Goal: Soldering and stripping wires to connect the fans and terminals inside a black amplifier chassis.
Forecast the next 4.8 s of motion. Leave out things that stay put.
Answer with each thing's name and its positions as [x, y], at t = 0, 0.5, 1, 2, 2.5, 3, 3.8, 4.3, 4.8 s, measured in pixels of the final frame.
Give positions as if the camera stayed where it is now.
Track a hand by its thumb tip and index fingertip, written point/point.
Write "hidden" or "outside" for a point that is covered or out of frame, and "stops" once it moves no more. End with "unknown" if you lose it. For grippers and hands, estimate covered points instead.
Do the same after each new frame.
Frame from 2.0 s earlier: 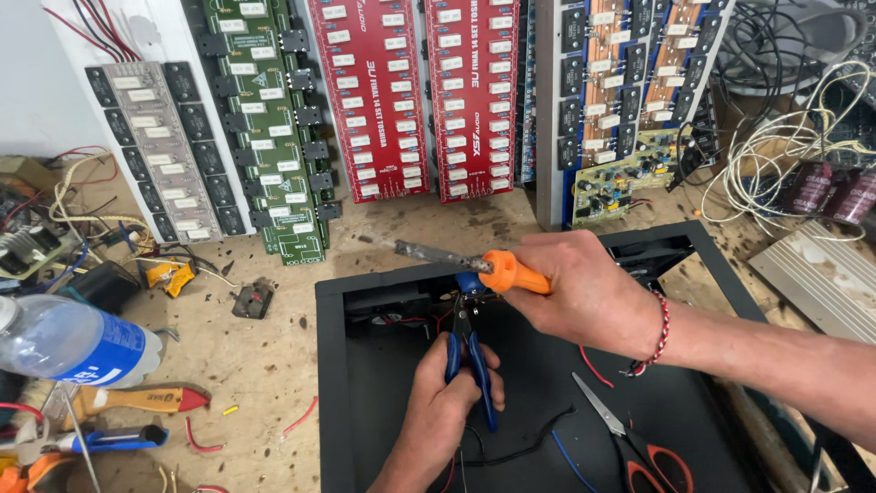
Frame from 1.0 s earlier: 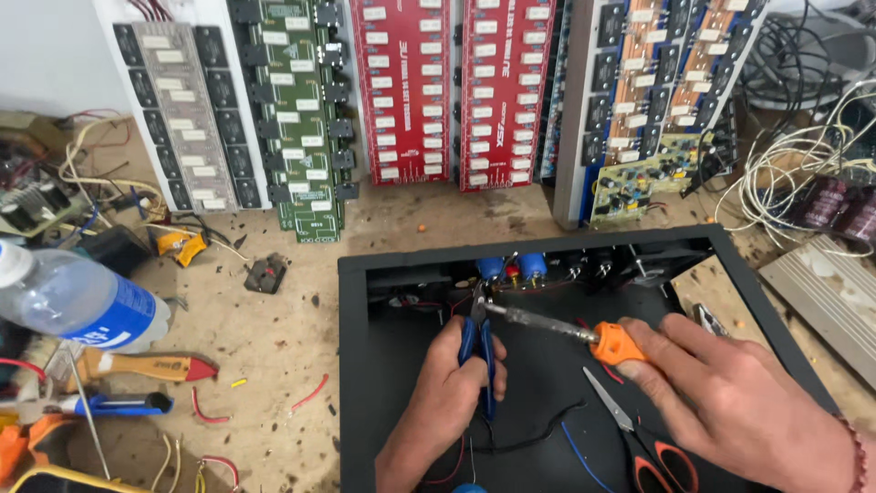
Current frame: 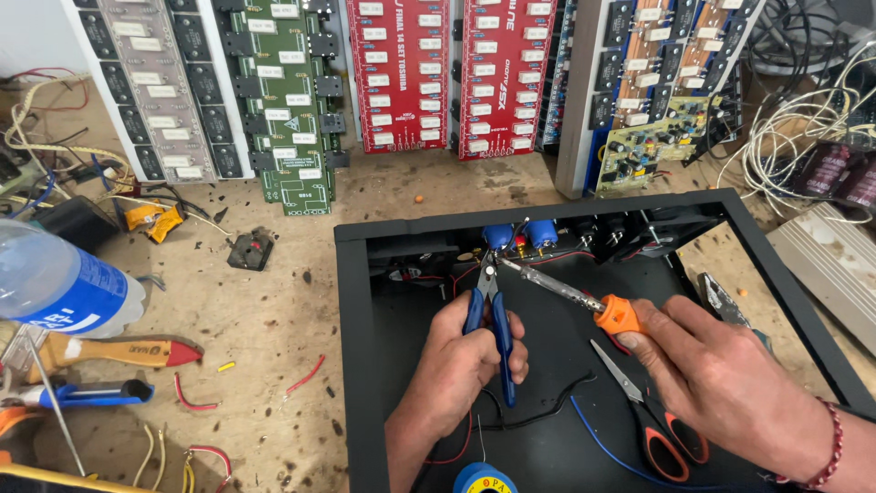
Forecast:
left hand: [495, 358]/[509, 331] [496, 358]/[507, 329] [492, 345]/[508, 324] [480, 337]/[491, 323] [478, 334]/[484, 323] [480, 337]/[480, 311] [479, 335]/[485, 314] [480, 341]/[484, 323] [484, 340]/[488, 321]

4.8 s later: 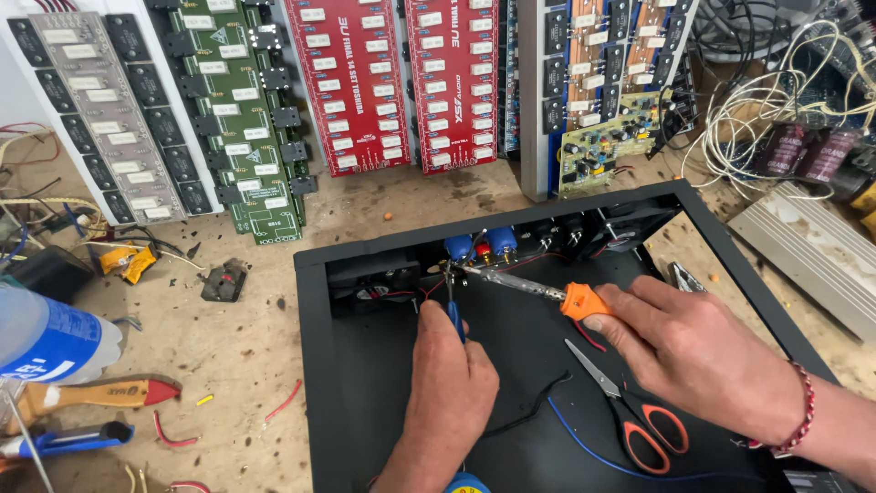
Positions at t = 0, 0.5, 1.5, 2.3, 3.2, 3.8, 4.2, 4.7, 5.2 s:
orange-handled soldering iron: [579, 301] [583, 300] [590, 303] [592, 304] [632, 287] [625, 287] [627, 287] [659, 273] [734, 271]
blue-handled wire cutters: [454, 314] [452, 313] [452, 315] [452, 312] [450, 312] [453, 310] [450, 315] [443, 329] [415, 333]
left hand: [458, 350]/[461, 331] [456, 346]/[456, 332] [457, 347]/[460, 334] [457, 347]/[461, 334] [456, 350]/[461, 334] [456, 351]/[459, 336] [462, 341]/[455, 332] [453, 358]/[458, 310] [424, 348]/[433, 319]
right hand: [599, 327]/[591, 295] [602, 320]/[602, 297] [603, 324]/[604, 300] [602, 326]/[601, 301] [634, 307]/[635, 273] [631, 299]/[631, 274] [628, 303]/[635, 275] [646, 294]/[648, 273] [717, 296]/[712, 267]

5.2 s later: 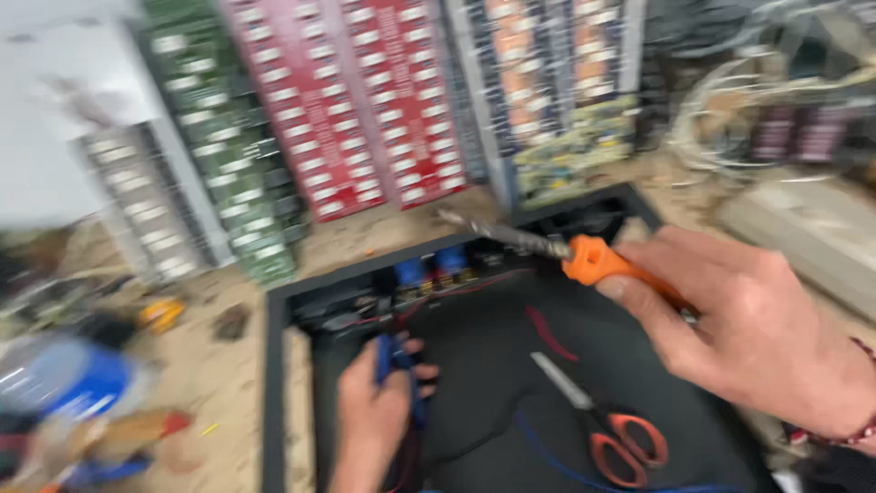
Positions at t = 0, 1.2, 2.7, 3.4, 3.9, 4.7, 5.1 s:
orange-handled soldering iron: [587, 259] hidden [763, 294] stops
blue-handled wire cutters: [394, 356] [410, 351] [457, 298] [467, 322] [488, 320] [477, 310] [475, 312]
left hand: [404, 370]/[412, 341] [420, 378]/[440, 324] [361, 372]/[368, 338] [371, 371]/[371, 333] [379, 369]/[378, 334] [456, 377]/[465, 355] [454, 374]/[463, 352]
right hand: [616, 287]/[613, 259] [721, 302]/[707, 293] [450, 316]/[510, 332] [448, 332]/[492, 369] [474, 338]/[520, 344] [476, 332]/[507, 314] [476, 330]/[505, 319]

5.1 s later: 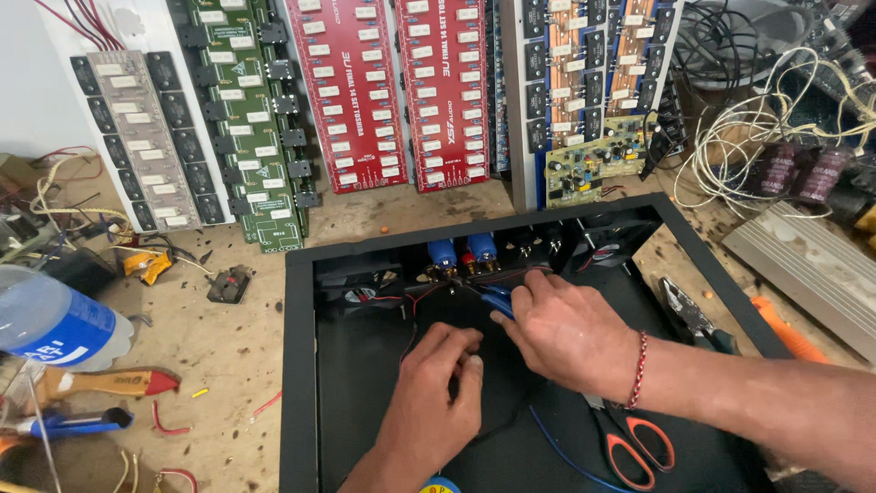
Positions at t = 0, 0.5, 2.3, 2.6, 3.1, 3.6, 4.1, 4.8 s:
orange-handled soldering iron: [764, 307] [764, 307] [764, 307] [764, 307] [841, 292] [705, 279] [580, 303] [569, 311]
left hand: [478, 359]/[485, 338] [511, 309]/[513, 332] [492, 311]/[510, 296] [486, 313]/[501, 295] [492, 310]/[513, 296] [492, 308]/[515, 299] stops
right hand: [496, 319]/[527, 310] [513, 322]/[527, 315] outside [864, 368]/[866, 361] [869, 313]/[871, 332] [744, 297]/[742, 258] [622, 328]/[613, 280] [613, 331]/[599, 290]

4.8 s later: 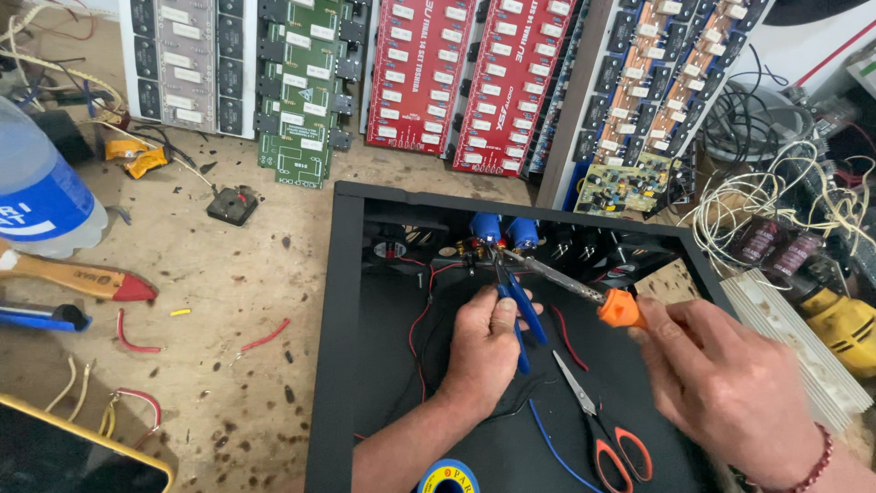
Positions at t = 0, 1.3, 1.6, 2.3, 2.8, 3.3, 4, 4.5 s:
right hand: [642, 338]/[640, 296] [638, 333]/[640, 305] [639, 330]/[637, 305] [650, 325]/[637, 310] [654, 320]/[641, 310] [661, 323]/[641, 309] [655, 319]/[645, 311] [653, 318]/[646, 315]

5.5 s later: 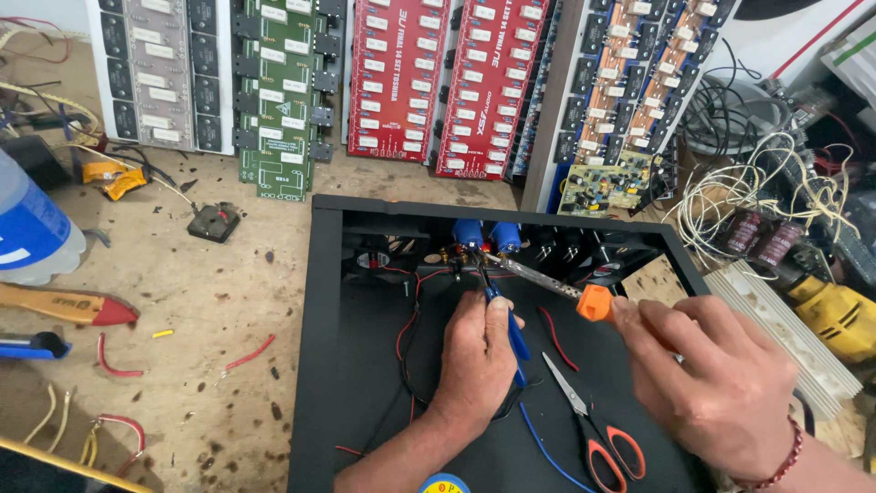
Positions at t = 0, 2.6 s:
orange-handled soldering iron: [594, 301] [740, 345]
blue-handled wire cutters: [501, 310] [385, 336]
left hand: [496, 302]/[512, 310] [384, 346]/[389, 334]
right hand: [627, 314]/[622, 313] [754, 378]/[755, 354]

